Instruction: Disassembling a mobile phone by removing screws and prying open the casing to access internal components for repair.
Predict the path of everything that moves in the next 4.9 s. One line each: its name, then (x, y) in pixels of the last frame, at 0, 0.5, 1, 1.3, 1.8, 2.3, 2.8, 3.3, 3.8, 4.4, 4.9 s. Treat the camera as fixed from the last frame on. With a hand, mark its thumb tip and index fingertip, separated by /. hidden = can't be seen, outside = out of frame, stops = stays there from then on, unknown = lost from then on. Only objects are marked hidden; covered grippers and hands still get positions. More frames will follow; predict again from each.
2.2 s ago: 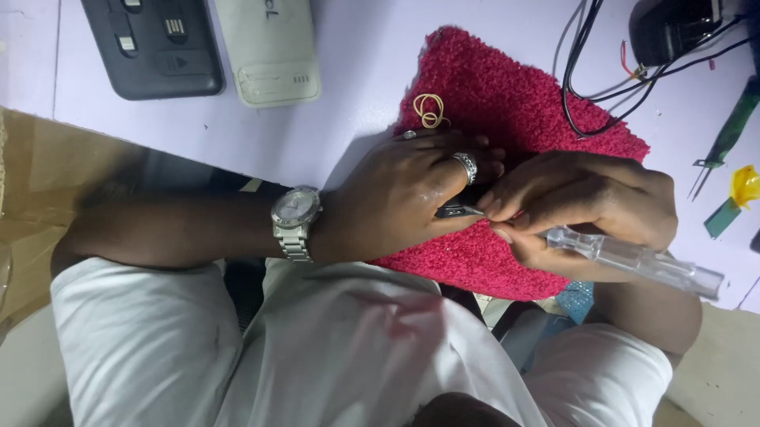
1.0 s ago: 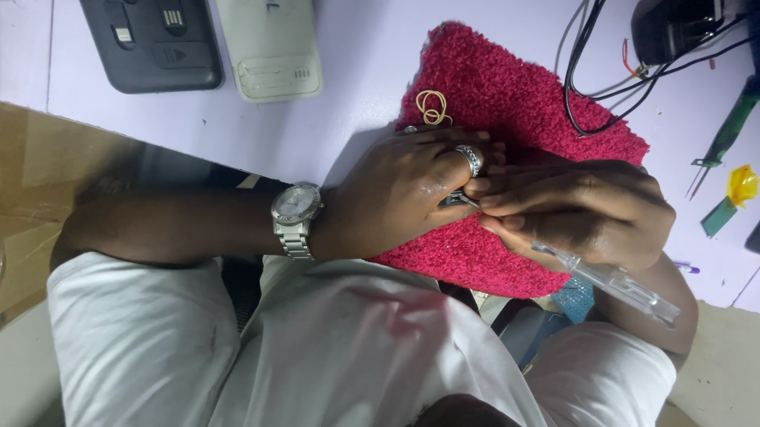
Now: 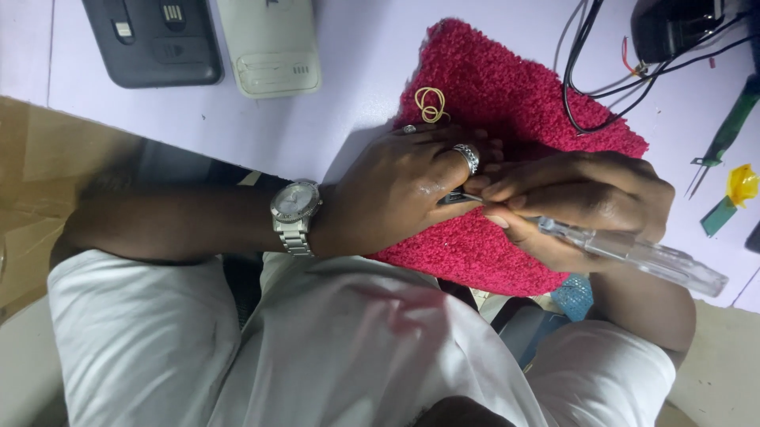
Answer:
clear-handled screwdriver: (600, 243) (590, 252) (611, 222) (614, 221) (591, 257) (594, 246) (661, 201) (688, 194) (587, 108) (616, 92) (616, 92)
slim black power bank: (458, 196) (457, 196) (459, 199) (459, 199) (456, 203) (456, 205) (476, 196) (491, 193) (518, 195) (554, 290) (541, 349)
left hand: (488, 210)/(475, 167) (478, 211)/(470, 170) (485, 215)/(476, 171) (488, 214)/(479, 169) (488, 211)/(473, 171) (487, 209)/(474, 173) (482, 213)/(484, 166) (488, 241)/(497, 171) (498, 251)/(514, 185) (508, 306)/(552, 297) (504, 386)/(545, 257)
right hand: (469, 216)/(510, 203) (469, 215)/(502, 208) (489, 217)/(516, 199) (490, 207)/(516, 198) (471, 219)/(503, 220) (473, 218)/(500, 213) (604, 223)/(587, 206) (572, 200)/(578, 181) (589, 132)/(609, 107) (580, 292)/(605, 271) (555, 354)/(596, 378)

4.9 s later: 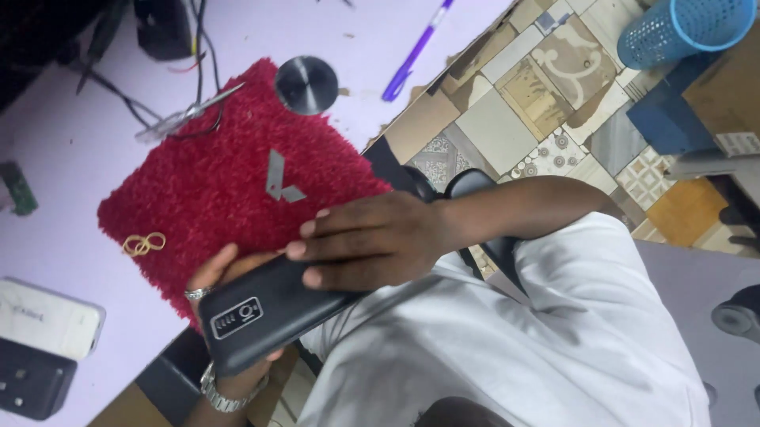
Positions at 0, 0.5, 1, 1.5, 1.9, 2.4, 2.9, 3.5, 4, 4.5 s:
slim black power bank: (275, 305) (281, 307) (248, 287) (166, 264) (145, 272) (144, 275) (149, 276) (86, 260) outside (15, 277)
black power bank with tan strap: (26, 382) (26, 382) (26, 382) (26, 382) (26, 382) (26, 382) (26, 382) (26, 382) outside outside
left hand: (285, 355)/(229, 255) (306, 354)/(257, 254) (259, 345)/(155, 256) (115, 297)/(195, 233) (175, 314)/(108, 251) (150, 301)/(154, 254) (170, 321)/(163, 260) (97, 320)/outside (72, 331)/outside (44, 348)/outside
right hand: (321, 282)/(309, 278) (323, 313)/(315, 310) (335, 336)/(285, 297) (241, 337)/(195, 285) (224, 327)/(176, 269) (223, 338)/(181, 274) (236, 327)/(184, 290) (145, 248)/(51, 266) (53, 300)/outside (146, 364)/(65, 337)

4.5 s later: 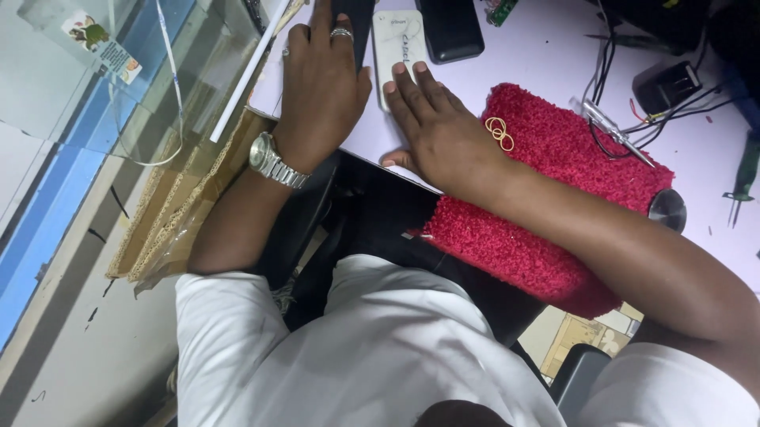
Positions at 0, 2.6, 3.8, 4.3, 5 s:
black power bank with tan strap: (350, 26) (596, 212) (594, 218) (588, 221) (577, 223)
left hand: (362, 68)/(343, 23) (588, 214)/(647, 131) (549, 260)/(578, 173) (549, 266)/(573, 176) (524, 258)/(577, 181)
right hand: (380, 163)/(389, 87) (625, 230)/(532, 242) (580, 250)/(588, 191) (580, 254)/(584, 194) (557, 266)/(588, 199)

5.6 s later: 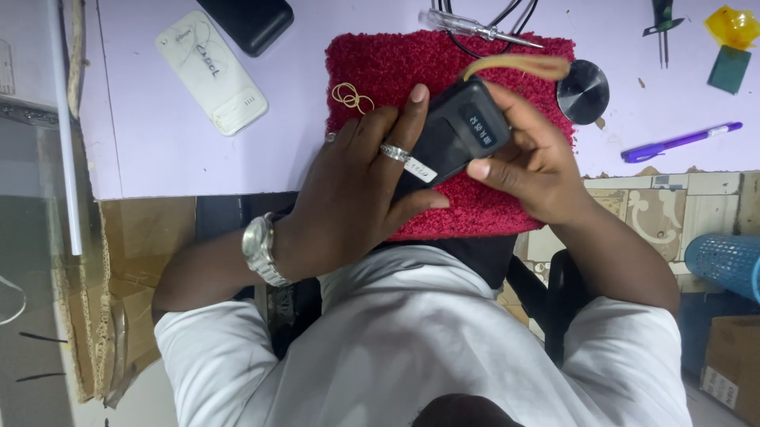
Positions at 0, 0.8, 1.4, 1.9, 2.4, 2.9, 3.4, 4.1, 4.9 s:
black power bank with tan strap: (442, 142) (454, 133) (444, 161) (448, 175) (383, 131) (403, 128) (423, 142) (430, 149) (429, 158)
metal cutter blade: hidden hidden hidden hidden (508, 136) (509, 128) (509, 119) (514, 137) (502, 144)
left hand: (451, 201)/(419, 94) (413, 171)/(411, 91) (436, 208)/(434, 115) (447, 229)/(435, 136) (383, 132)/(387, 100) (418, 153)/(396, 92) (444, 194)/(408, 120) (445, 208)/(405, 130) (455, 210)/(401, 138)
right hand: (471, 169)/(467, 88) (498, 116)/(489, 67) (485, 155)/(478, 108) (501, 173)/(469, 120) (640, 73)/(650, 78) (494, 142)/(493, 135) (519, 121)/(514, 124) (514, 151)/(511, 151) (500, 165)/(503, 159)

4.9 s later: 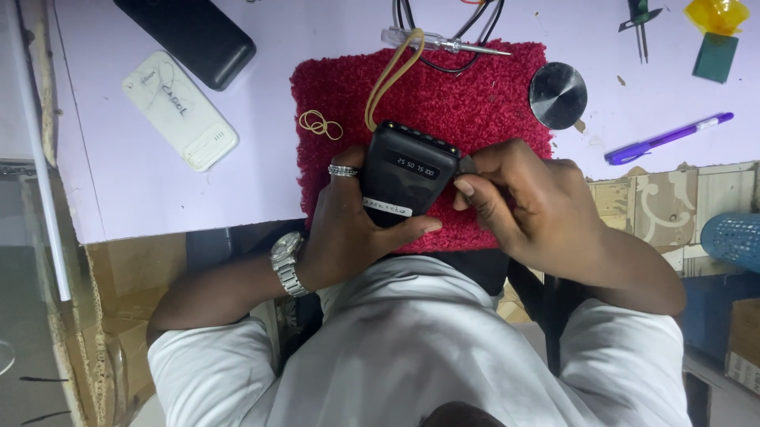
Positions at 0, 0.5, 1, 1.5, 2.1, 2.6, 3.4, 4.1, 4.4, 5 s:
black power bank with tan strap: (404, 178) (409, 183) (397, 160) (383, 162) (383, 163) (383, 149) (387, 159) (380, 155) (381, 156) (373, 158)
metal cutter blade: (465, 167) (468, 192) (458, 141) (428, 176) (429, 153) (430, 133) stops
left hand: (433, 229)/(375, 159) (433, 227)/(385, 157) (403, 185)/(376, 119) (396, 184)/(363, 126) (311, 146)/(372, 80) (375, 190)/(371, 130) (405, 209)/(370, 135) (386, 176)/(369, 116) (389, 180)/(366, 120) (384, 178)/(356, 132)
right hand: (466, 188)/(470, 181) (469, 188)/(472, 202) (453, 149)/(457, 155) (427, 198)/(429, 195) (452, 135)/(482, 135) (403, 224)/(423, 115) (420, 207)/(415, 171) (422, 219)/(409, 142) (426, 215)/(411, 139) (424, 207)/(419, 136)

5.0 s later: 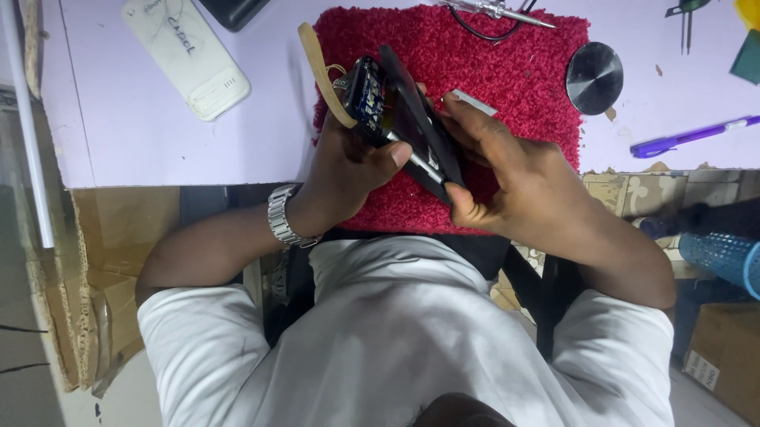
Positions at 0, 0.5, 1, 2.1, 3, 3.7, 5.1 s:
black power bank with tan strap: (394, 128) (393, 127) (392, 130) (391, 107) (415, 119) (415, 119) (416, 138)
black power bank cover frame: (418, 116) (407, 123) (421, 117) (482, 63) (418, 104) (452, 106) (493, 38)
left hand: (406, 150)/(379, 98) (392, 163)/(386, 63) (377, 173)/(375, 171) (320, 104)/(338, 28) (343, 106)/(327, 39) (349, 110)/(367, 36) (436, 169)/(404, 77)
right hand: (448, 183)/(455, 106) (436, 211)/(479, 75) (445, 198)/(513, 67) (543, 112)/(512, 37) (468, 162)/(522, 55) (552, 122)/(541, 56) (434, 177)/(479, 71)

